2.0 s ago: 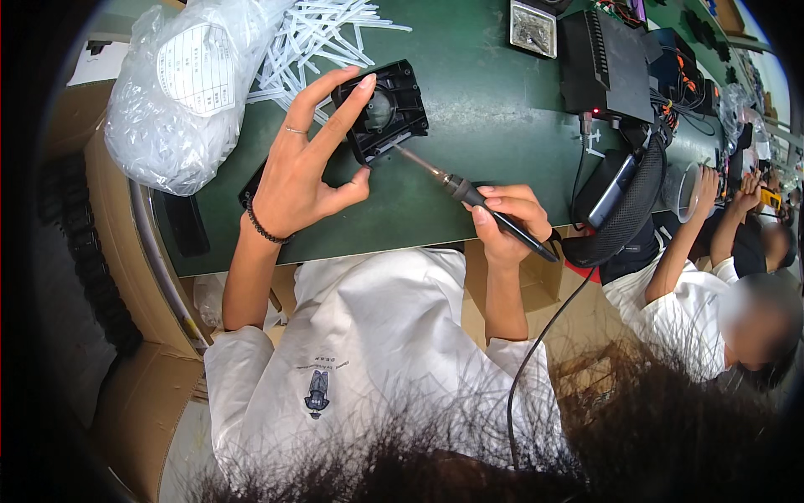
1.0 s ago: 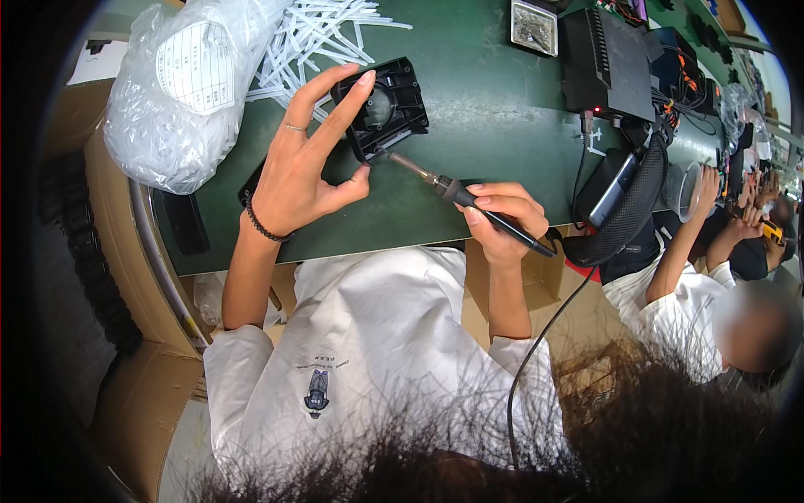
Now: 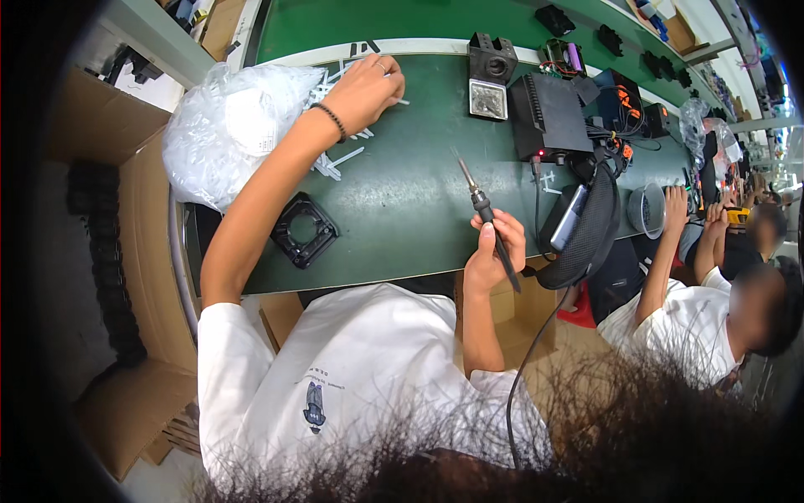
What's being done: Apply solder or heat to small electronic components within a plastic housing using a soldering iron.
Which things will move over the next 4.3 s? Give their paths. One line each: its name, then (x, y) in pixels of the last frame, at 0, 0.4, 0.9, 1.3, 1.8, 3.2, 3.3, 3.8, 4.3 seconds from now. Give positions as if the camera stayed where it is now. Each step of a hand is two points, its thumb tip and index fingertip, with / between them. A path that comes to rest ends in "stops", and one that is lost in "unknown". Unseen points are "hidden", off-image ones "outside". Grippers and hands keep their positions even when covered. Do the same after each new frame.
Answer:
soldering iron: (482, 207) (354, 187) (443, 196) (443, 198) (444, 199) (439, 199) (440, 198) (471, 217) (432, 245)
black plastic housing: (304, 230) (302, 233) (372, 214) (375, 215) (375, 215) (373, 216) (376, 215) (374, 190) (363, 176)
thin white plastic strip: (400, 102) (392, 162) (384, 246) (385, 245) (384, 246) (380, 245) (382, 244) (382, 217) (374, 202)
left hand: (387, 103)/(389, 98) (266, 240)/(267, 224) (351, 255)/(371, 235) (367, 260)/(382, 245) (363, 264)/(380, 245) (352, 262)/(367, 245) (350, 265)/(368, 246) (359, 234)/(357, 170) (353, 222)/(347, 164)
right hand: (486, 227)/(494, 220) (343, 258)/(320, 227) (398, 250)/(392, 224) (399, 253)/(392, 226) (399, 254)/(392, 227) (397, 252)/(392, 227) (398, 251)/(393, 228) (477, 246)/(484, 234) (431, 256)/(442, 247)

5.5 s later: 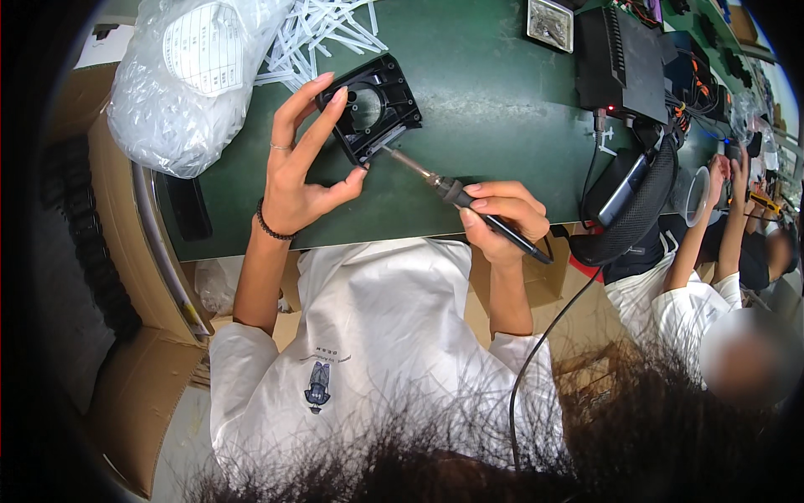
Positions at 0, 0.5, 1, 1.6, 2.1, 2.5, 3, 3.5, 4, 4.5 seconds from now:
soldering iron: (456, 194) (464, 186) (463, 186) (469, 189) (520, 188) (541, 165) (593, 19) (586, 10) (578, 1) (578, 1)
right hand: (458, 208)/(474, 201) (464, 196)/(480, 190) (461, 199)/(479, 192) (465, 197)/(482, 194) (515, 203)/(534, 201) (521, 183)/(540, 166) (583, 18)/(574, 1) (437, 146)/(459, 103) (417, 155)/(445, 107) (318, 243)/(294, 125)

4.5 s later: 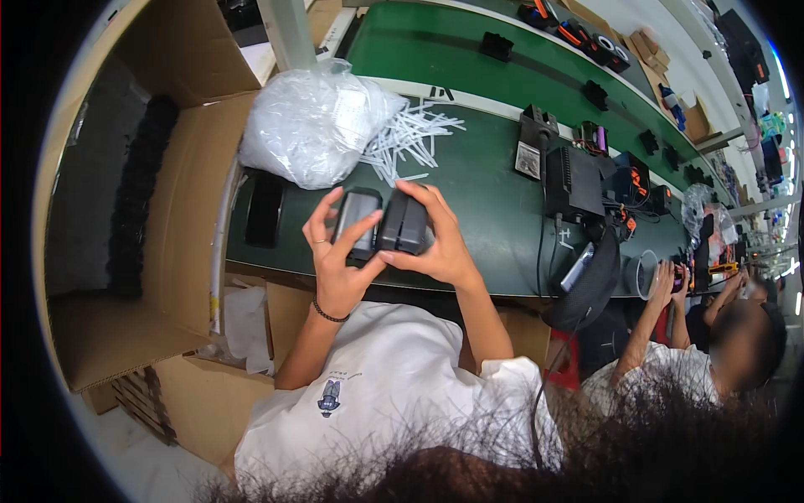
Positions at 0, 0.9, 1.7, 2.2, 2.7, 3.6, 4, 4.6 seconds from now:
black plastic housing: (416, 224) (479, 254) (472, 238) stops
black plastic housing: (348, 223) (334, 223) (317, 215) stops
thin white plastic strip: hidden hidden (419, 179) (478, 235) (461, 258) stops
left hand: (379, 252)/(371, 212) (310, 224)/(313, 196) (415, 182)/(413, 173) (465, 239)/(477, 232) (432, 269)/(464, 222) stops
right hand: (384, 260)/(398, 184) (459, 273)/(497, 240) (461, 212)/(469, 193) (469, 251)/(478, 243) (479, 285)/(465, 262) (467, 287)/(459, 266) (467, 290)/(459, 271) (472, 291)/(476, 269)

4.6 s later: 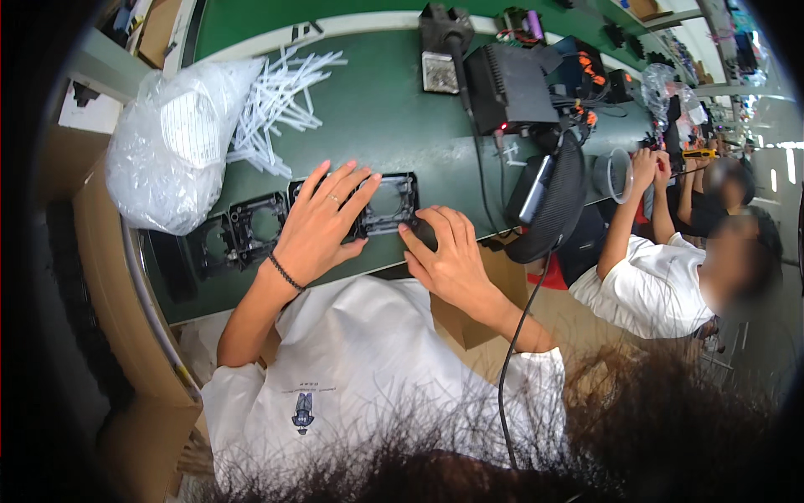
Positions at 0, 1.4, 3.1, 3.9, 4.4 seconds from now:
soldering iron: (456, 53) (440, 213) (431, 219) (477, 193) (380, 167)
black plastic housing: (388, 202) (374, 144) (373, 145) hidden hidden
thin white plastic strip: (387, 225) (379, 172) (382, 169) hidden hidden
left hand: (356, 238)/(379, 176) (349, 198)/(363, 129) (349, 197)/(365, 128) (315, 103)/(326, 88) (308, 133)/(309, 120)
right hand: (414, 251)/(409, 228) (437, 224)/(453, 222) (430, 234)/(448, 228) (472, 215)/(483, 211) (355, 229)/(341, 202)

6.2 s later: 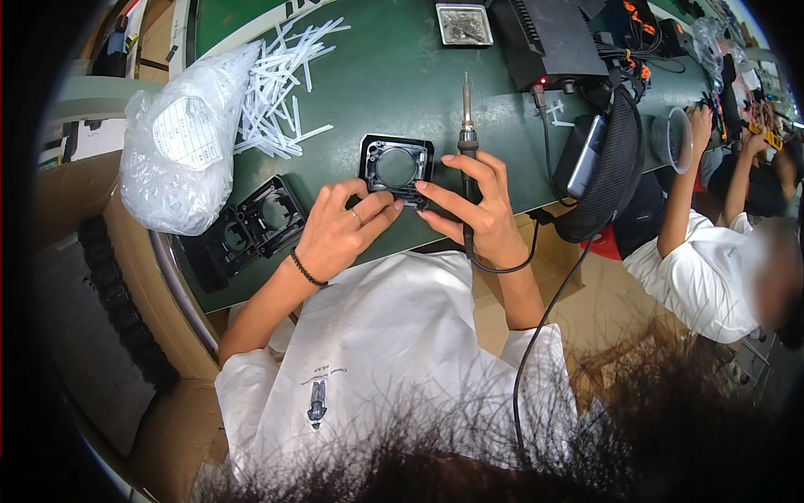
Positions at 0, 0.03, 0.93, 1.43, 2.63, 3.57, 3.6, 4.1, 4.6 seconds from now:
soldering iron: (469, 151) (469, 151) (487, 167) (450, 196) (450, 193) (434, 201) (434, 201) (438, 199) (491, 175)
black plastic housing: (396, 170) (396, 170) (381, 156) (354, 130) (351, 130) (352, 129) (352, 129) (350, 128) hidden
thin white plastic strip: (398, 201) (398, 201) (385, 183) (367, 157) (364, 156) (366, 156) (366, 156) (364, 154) hidden
left hand: (375, 221)/(398, 205) (374, 222)/(397, 205) (359, 197)/(369, 123) (341, 180)/(337, 109) (339, 178)/(340, 111) (339, 182)/(339, 110) (339, 182)/(339, 111) (338, 177)/(339, 107) (340, 32)/outside
right hand: (430, 210)/(422, 186) (430, 210)/(422, 186) (486, 197)/(500, 183) (445, 204)/(466, 199) (450, 199)/(468, 196) (434, 213)/(450, 201) (434, 213)/(450, 201) (445, 210)/(462, 199) (495, 190)/(506, 185)

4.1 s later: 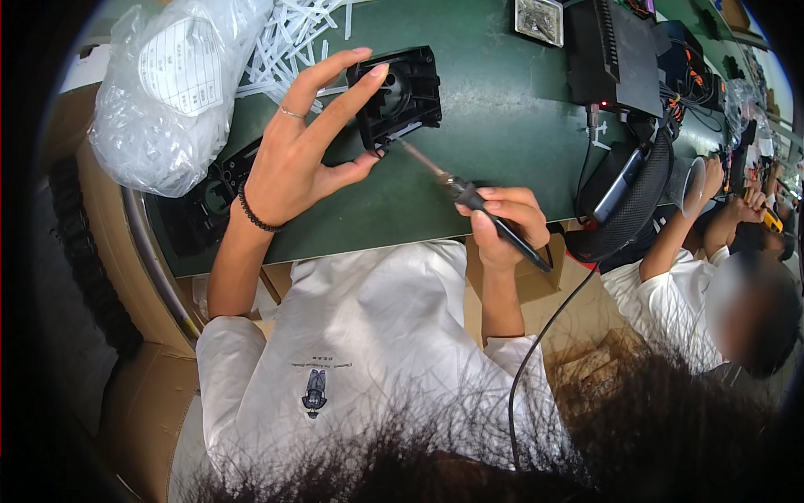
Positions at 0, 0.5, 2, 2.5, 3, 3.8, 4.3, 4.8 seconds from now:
soldering iron: (467, 195) (525, 181) (469, 147) (468, 148) (470, 150) (463, 181) (457, 180) (455, 178)
black plastic housing: (241, 170) (241, 170) (373, 166) (371, 163) (370, 164) (366, 99) stops
thin white plastic strip: hidden hidden (380, 194) (382, 192) (379, 193) (380, 130) stops
left hand: (360, 148)/(391, 70) outside (357, 224)/(381, 199) (361, 222)/(387, 197) (337, 226)/(358, 199) (350, 152)/(351, 72) unknown
right hand: (473, 209)/(492, 201) (525, 198)/(537, 195) (410, 206)/(404, 175) (411, 203)/(404, 177) (413, 199)/(403, 177) (461, 194)/(482, 190) (451, 193)/(470, 189) (458, 192)/(477, 188)

